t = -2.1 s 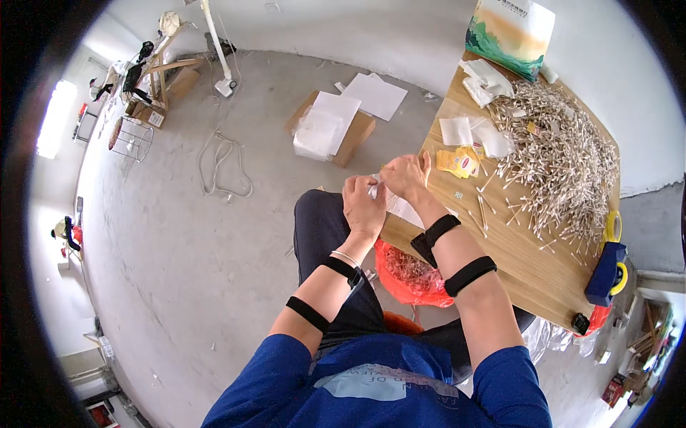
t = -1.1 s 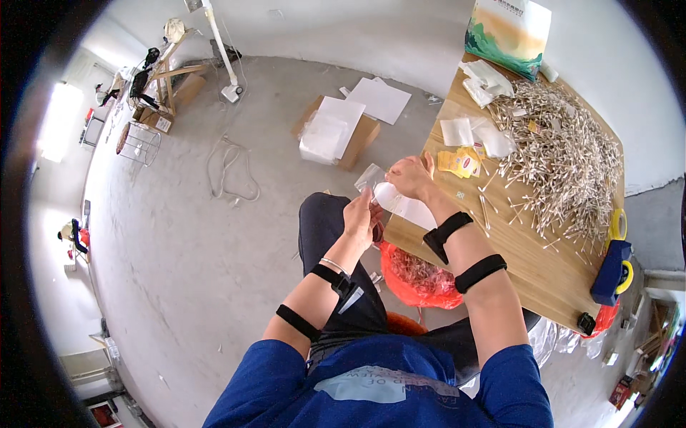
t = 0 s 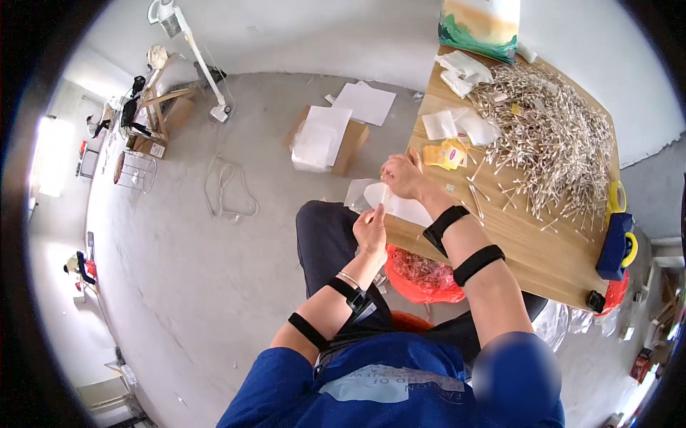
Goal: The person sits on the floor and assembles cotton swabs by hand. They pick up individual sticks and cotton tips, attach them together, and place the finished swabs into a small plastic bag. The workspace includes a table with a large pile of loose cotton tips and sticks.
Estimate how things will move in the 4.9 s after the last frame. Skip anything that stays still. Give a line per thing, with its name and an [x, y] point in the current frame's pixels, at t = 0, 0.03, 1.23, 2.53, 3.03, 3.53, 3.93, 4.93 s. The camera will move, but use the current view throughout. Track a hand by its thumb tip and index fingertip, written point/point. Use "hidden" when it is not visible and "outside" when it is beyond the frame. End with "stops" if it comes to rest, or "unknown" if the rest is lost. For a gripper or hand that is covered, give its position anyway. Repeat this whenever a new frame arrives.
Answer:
left hand: [377, 203]/[381, 210] [376, 203]/[380, 210] [455, 233]/[464, 213] [456, 235]/[460, 227] [458, 235]/[462, 220] [457, 236]/[463, 219] [458, 237]/[464, 210] [459, 237]/[463, 216]
right hand: [383, 178]/[385, 180] [383, 178]/[385, 180] [477, 222]/[486, 208] [488, 214]/[495, 206] [479, 221]/[480, 211] [502, 192]/[505, 189] [474, 223]/[476, 211] [508, 212]/[510, 200]

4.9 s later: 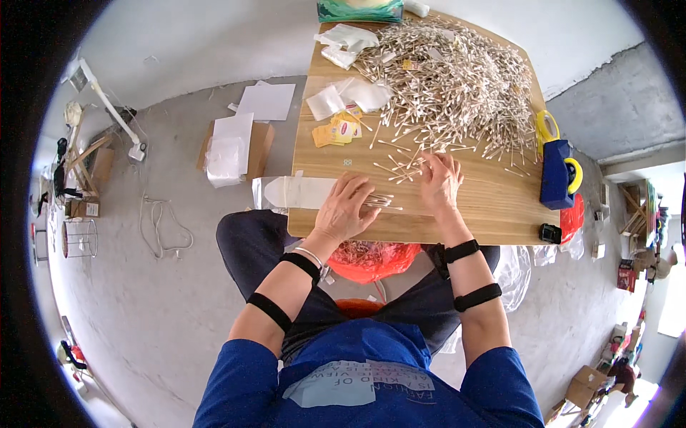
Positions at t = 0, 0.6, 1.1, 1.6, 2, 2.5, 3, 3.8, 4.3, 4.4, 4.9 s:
small bunch of cotton swabs: [378, 200] [378, 200] [378, 198] [374, 199] [371, 197] [372, 195] [371, 195] [363, 195] [357, 193] [357, 193] [347, 194]
left hand: [374, 209]/[372, 187] [373, 209]/[369, 184] [375, 207]/[371, 176] [364, 203]/[363, 172] [344, 194]/[347, 163] [343, 192]/[347, 162] [341, 189]/[346, 161] [342, 179]/[342, 159] [336, 181]/[342, 160] [331, 180]/[340, 160] [319, 177]/[330, 159]
right hand: [423, 169]/[421, 157] [401, 183]/[398, 174] [407, 182]/[402, 169] [388, 197]/[387, 190] [388, 189]/[388, 183] [392, 183]/[391, 172] [404, 184]/[399, 170] [382, 192]/[393, 169] [367, 196]/[380, 168] [365, 199]/[381, 169] [343, 219]/[361, 181]

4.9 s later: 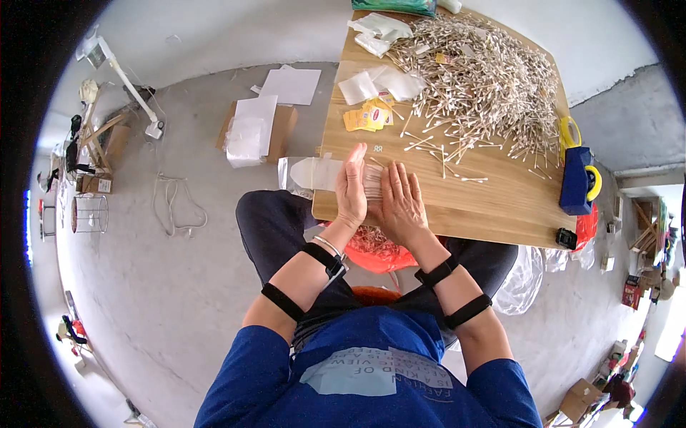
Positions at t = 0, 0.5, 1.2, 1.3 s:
right hand: [368, 206]/[388, 169] [370, 201]/[384, 163] [378, 196]/[384, 161] [381, 193]/[389, 159]

